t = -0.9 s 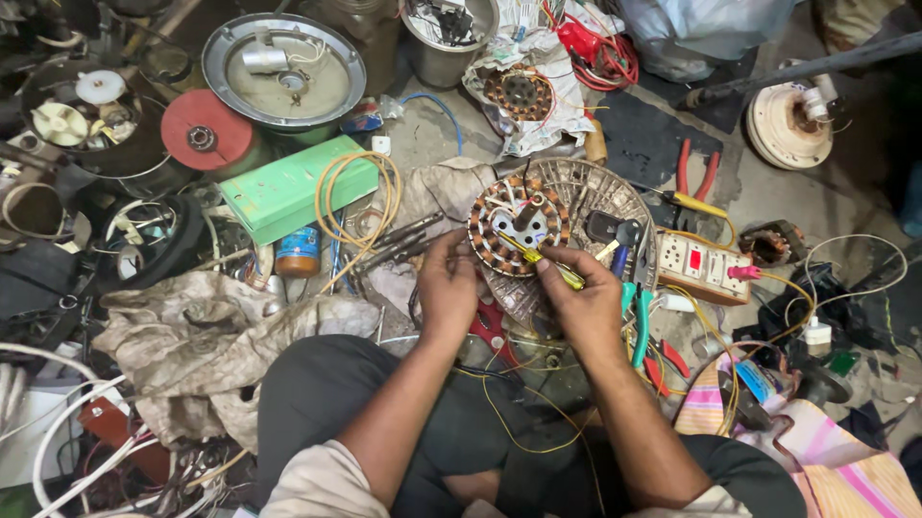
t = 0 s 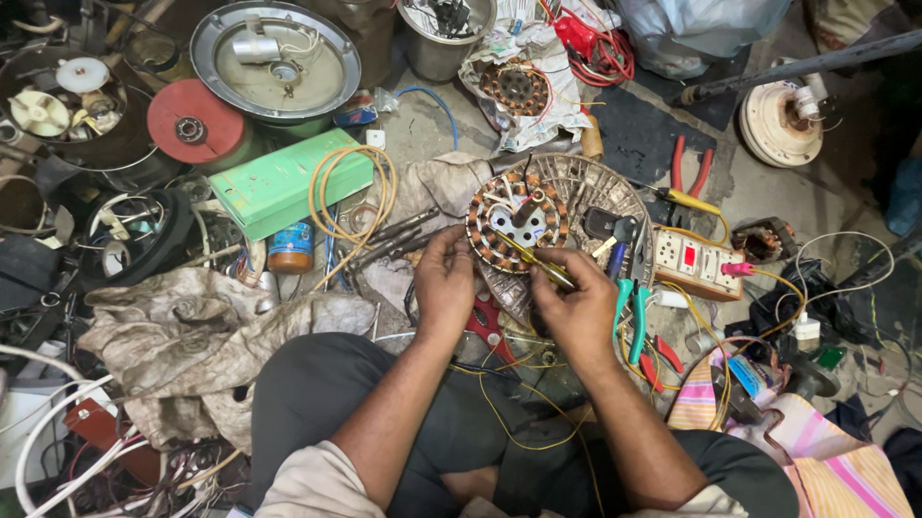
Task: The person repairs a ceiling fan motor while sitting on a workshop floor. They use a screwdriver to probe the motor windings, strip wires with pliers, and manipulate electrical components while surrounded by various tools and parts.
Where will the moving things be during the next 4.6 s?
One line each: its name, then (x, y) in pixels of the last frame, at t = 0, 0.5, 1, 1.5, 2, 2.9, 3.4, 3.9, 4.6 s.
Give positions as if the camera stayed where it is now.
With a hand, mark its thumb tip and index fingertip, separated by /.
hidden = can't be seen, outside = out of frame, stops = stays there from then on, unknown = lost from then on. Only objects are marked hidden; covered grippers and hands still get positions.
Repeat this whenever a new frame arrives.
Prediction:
yellow tester screwdriver: (536, 260) (535, 259) (532, 261) (521, 253) (621, 284) (611, 276) stops
yellow-handled soldering iron: (680, 197) (680, 197) (680, 197) (680, 197) (680, 197) (680, 197) (679, 198) (738, 184) (733, 348)
left hand: (464, 250)/(465, 231) (464, 249)/(466, 229) (465, 253)/(466, 231) (467, 253)/(466, 227) (451, 249)/(440, 222) (343, 328)/(332, 304) unknown
right hand: (536, 267)/(535, 252) (539, 271)/(541, 257) (537, 273)/(537, 257) (529, 289)/(520, 269) (616, 303)/(628, 278) (627, 295)/(640, 265) (719, 208)/(726, 181) (770, 193)/(782, 171) (772, 388)/(770, 357)

